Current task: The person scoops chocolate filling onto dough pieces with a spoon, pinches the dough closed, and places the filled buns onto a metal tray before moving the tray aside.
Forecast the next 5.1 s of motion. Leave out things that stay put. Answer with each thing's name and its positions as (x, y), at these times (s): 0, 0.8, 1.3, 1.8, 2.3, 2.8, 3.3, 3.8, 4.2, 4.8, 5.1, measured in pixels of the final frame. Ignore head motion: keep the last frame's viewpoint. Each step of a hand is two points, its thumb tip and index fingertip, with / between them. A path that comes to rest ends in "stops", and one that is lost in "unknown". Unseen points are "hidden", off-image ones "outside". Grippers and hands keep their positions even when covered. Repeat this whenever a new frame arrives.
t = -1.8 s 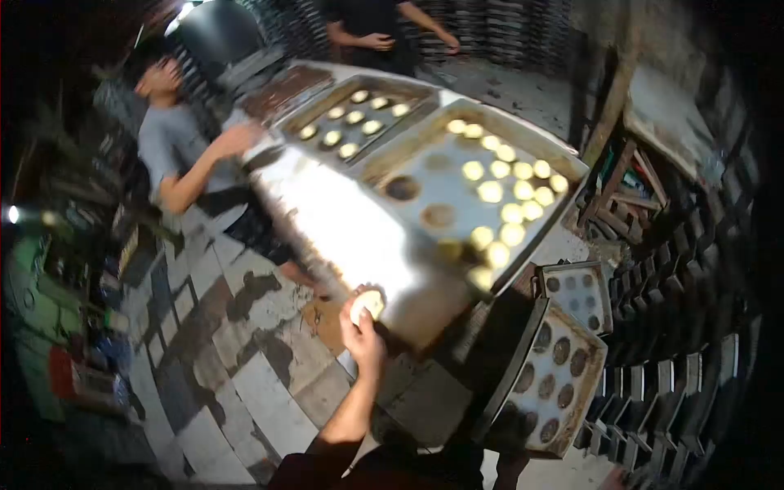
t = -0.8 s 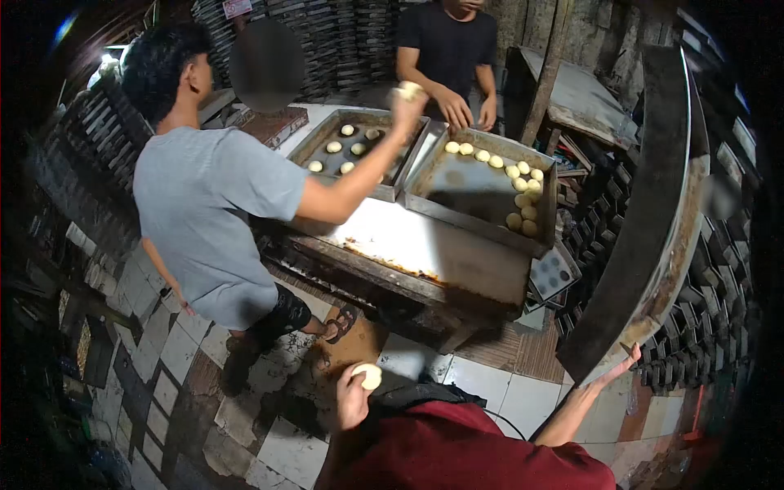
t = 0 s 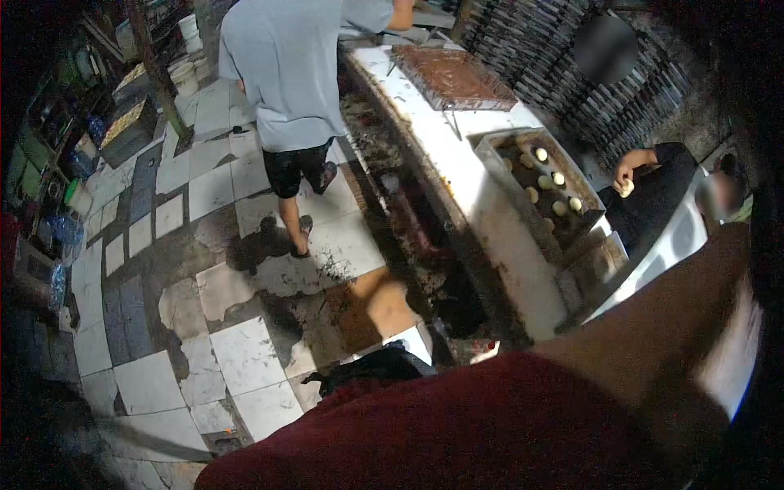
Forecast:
metal baking tray with dark round marks: (655, 254) (547, 171) (548, 176) stops
metal spoon: hidden (452, 123) (452, 123) (452, 123) (452, 123) (452, 123) (445, 104) (435, 91) (435, 98) (449, 124) (449, 124)
pale yellow dough ball: hidden (464, 194) (467, 194) (501, 233) (442, 179) (451, 152) (417, 130) (409, 100) (430, 77) (436, 113) (472, 142)
left hand: (637, 269)/(635, 259) (473, 184)/(481, 185) (476, 183)/(483, 185) (511, 224)/(514, 220) (448, 168)/(451, 167) (438, 135)/(445, 136) (425, 129)/(424, 122) (406, 85)/(411, 90) (417, 64)/(428, 67) (435, 103)/(438, 102) (473, 129)/(479, 128)
right hand: (585, 370)/(579, 354) (586, 214)/(578, 211) (581, 224)/(569, 226) (594, 205)/(598, 207) (541, 210)/(537, 199) (478, 104)/(476, 109) (448, 103)/(451, 93) (446, 87)/(445, 89) (442, 98)/(442, 82) (446, 93)/(446, 97) (476, 136)/(482, 134)

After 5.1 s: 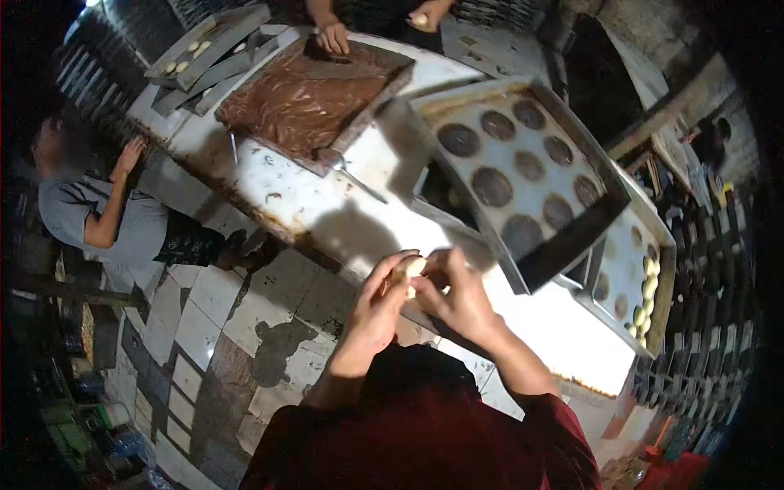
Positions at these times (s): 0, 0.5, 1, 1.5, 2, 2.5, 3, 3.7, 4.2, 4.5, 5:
metal spoon: (353, 179) (353, 179) (353, 179) (353, 179) (353, 179) (353, 179) (353, 179) (345, 178) (333, 151) (314, 165) (338, 171)
pale yellow dough ball: (413, 272) (499, 321) (433, 251) (522, 151) (495, 186) stops
pale yellow dough ball: hidden hidden hidden hidden hidden (666, 281) (612, 313) (275, 223) (259, 185) (249, 147) (271, 200)
left hand: (406, 276)/(413, 256) (507, 335)/(514, 312) (442, 248)/(446, 224) (422, 223)/(475, 213) (405, 233)/(434, 218) (453, 307)/(456, 291) (512, 329)/(515, 316) (290, 232)/(292, 222) (267, 192)/(279, 187) (252, 156)/(267, 149) (277, 208)/(288, 181)
right hand: (417, 284)/(424, 268) (514, 337)/(525, 322) (452, 243)/(464, 230) (496, 129)/(517, 110) (517, 147)/(522, 148) (643, 280)/(645, 279) (587, 345)/(598, 334) (329, 192)/(325, 175) (310, 141)/(316, 141) (310, 171)/(297, 152) (307, 177)/(306, 186)

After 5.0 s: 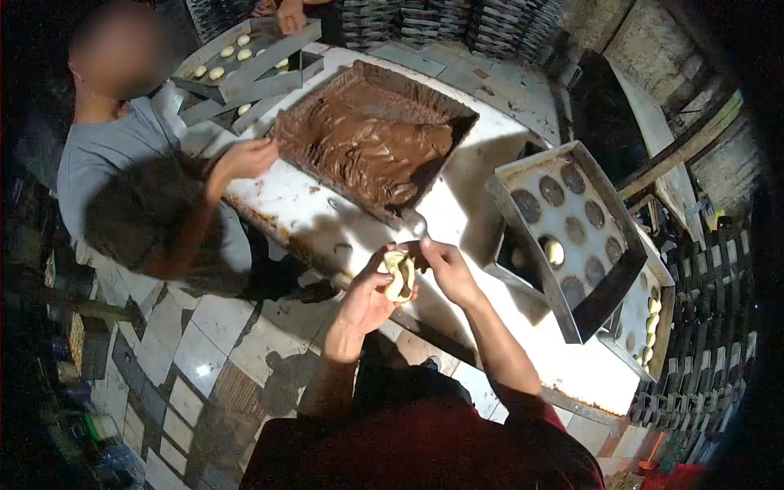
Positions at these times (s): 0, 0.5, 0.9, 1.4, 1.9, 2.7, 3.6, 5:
metal spoon: (419, 229) (436, 245) (436, 245) (436, 245) (436, 245) (436, 245) hidden (376, 159)
pale yellow dough ball: (397, 274) (472, 362) (450, 416) (485, 429) (591, 381) (527, 190) stops
pale yellow dough ball: hidden hidden hidden hidden hidden hidden (651, 337) (392, 242)
left hand: (386, 276)/(394, 246) (476, 372)/(477, 353) (452, 422)/(454, 404) (483, 432)/(492, 415) (597, 389)/(599, 373) (537, 315)/(533, 286) (605, 372)/(600, 364) (391, 257)/(388, 234)
right hand: (420, 246)/(411, 252) (489, 371)/(490, 357) (465, 428)/(471, 419) (495, 436)/(503, 427) (603, 381)/(608, 375) (531, 192)/(534, 177) (650, 345)/(653, 341) (386, 171)/(380, 163)

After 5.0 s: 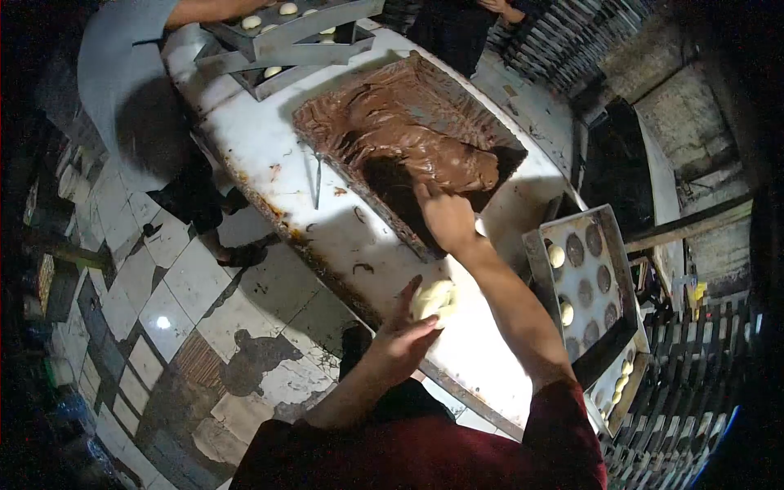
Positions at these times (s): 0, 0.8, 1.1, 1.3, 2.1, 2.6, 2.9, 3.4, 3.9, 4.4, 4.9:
metal spoon: (419, 181) (452, 258) (458, 275) stops
pale yellow dough ball: (434, 300) (380, 246) (427, 282) (466, 374) (459, 414) (463, 421) (467, 417) (481, 431) (458, 409) (457, 401) (470, 406)
left hand: (434, 321)/(427, 286) (396, 269)/(419, 246) (473, 345)/(472, 294) (524, 430)/(525, 378) (508, 465)/(514, 437) (488, 473)/(500, 450) (513, 466)/(514, 450) (538, 479)/(546, 457) (512, 477)/(521, 461) (492, 467)/(503, 452) (529, 470)/(542, 456)
right hand: (433, 205)/(427, 193) (462, 294)/(462, 268) (506, 307)/(504, 288) (549, 378)/(537, 368) (535, 444)/(523, 440) (501, 472)/(514, 453) (531, 474)/(527, 460) (548, 475)/(549, 469) (513, 479)/(521, 474) (499, 468)/(511, 461) (527, 467)/(534, 461)

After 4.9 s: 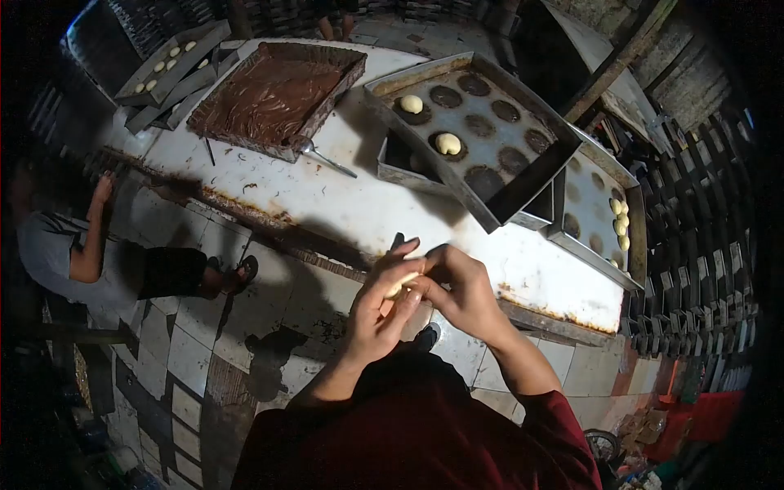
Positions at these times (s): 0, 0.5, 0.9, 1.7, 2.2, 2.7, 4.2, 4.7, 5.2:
metal spoon: (327, 160) (327, 160) (327, 160) (327, 160) (327, 160) (327, 160) (327, 160) (327, 160) (312, 147)
pale yellow dough ball: (403, 283) (500, 263) (463, 234) (514, 173) (491, 179) stops
pale yellow dough ball: hidden hidden hidden (612, 250) (612, 250) hidden (416, 297) (375, 261) (293, 211)
left hand: (409, 286)/(412, 256) (525, 284)/(528, 256) (482, 233)/(481, 214) (374, 303)/(375, 305) (393, 311)/(391, 312) (440, 317)/(433, 319) (370, 281)/(396, 284) (350, 272)/(365, 255) (286, 207)/(281, 199)
right hand: (414, 288)/(425, 280) (528, 279)/(533, 264) (493, 251)/(501, 235) (518, 159)/(529, 149) (495, 161)/(503, 171) (616, 253)/(619, 259) (414, 307)/(419, 296) (377, 192)/(376, 199) (313, 164)/(313, 152)

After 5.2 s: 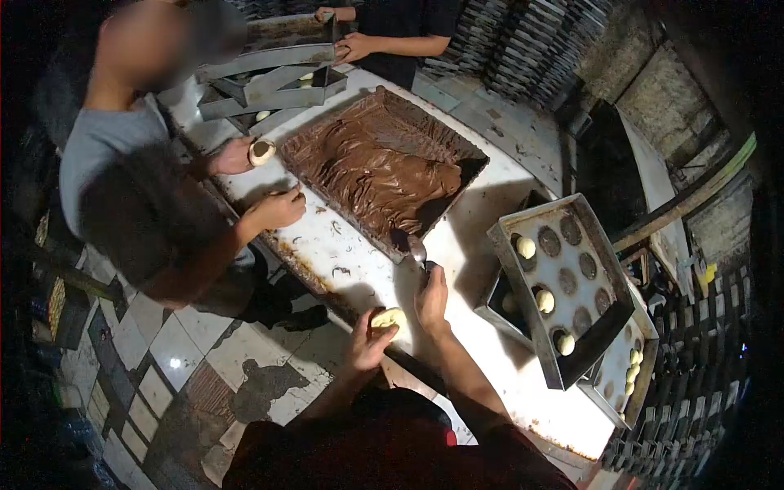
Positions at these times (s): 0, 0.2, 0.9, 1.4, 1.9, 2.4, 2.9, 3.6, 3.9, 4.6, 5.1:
metal spoon: (419, 252) (413, 242) (382, 244) (423, 263) (431, 284) stops
pale yellow dough ball: (388, 321) (400, 295) (359, 230) (381, 286) (461, 396) (459, 435) (499, 429) (578, 386) (598, 354) (571, 344) (586, 325)
left hand: (392, 326)/(384, 309) (397, 307)/(395, 280) (333, 228)/(349, 223) (372, 292)/(375, 254) (463, 400)/(467, 382) (464, 452)/(466, 435) (502, 447)/(509, 436) (587, 384)/(589, 374) (601, 412)/(598, 390) (524, 396)/(530, 394) (523, 395)/(524, 393)
right hand: (423, 281)/(427, 269) (414, 253)/(410, 242) (399, 268)/(391, 242) (430, 285)/(428, 275) (476, 420)/(483, 409) (476, 454)/(480, 444) (510, 450)/(517, 443) (589, 403)/(597, 391) (621, 323)/(621, 321) (578, 351)/(577, 331) (591, 318)/(592, 317)

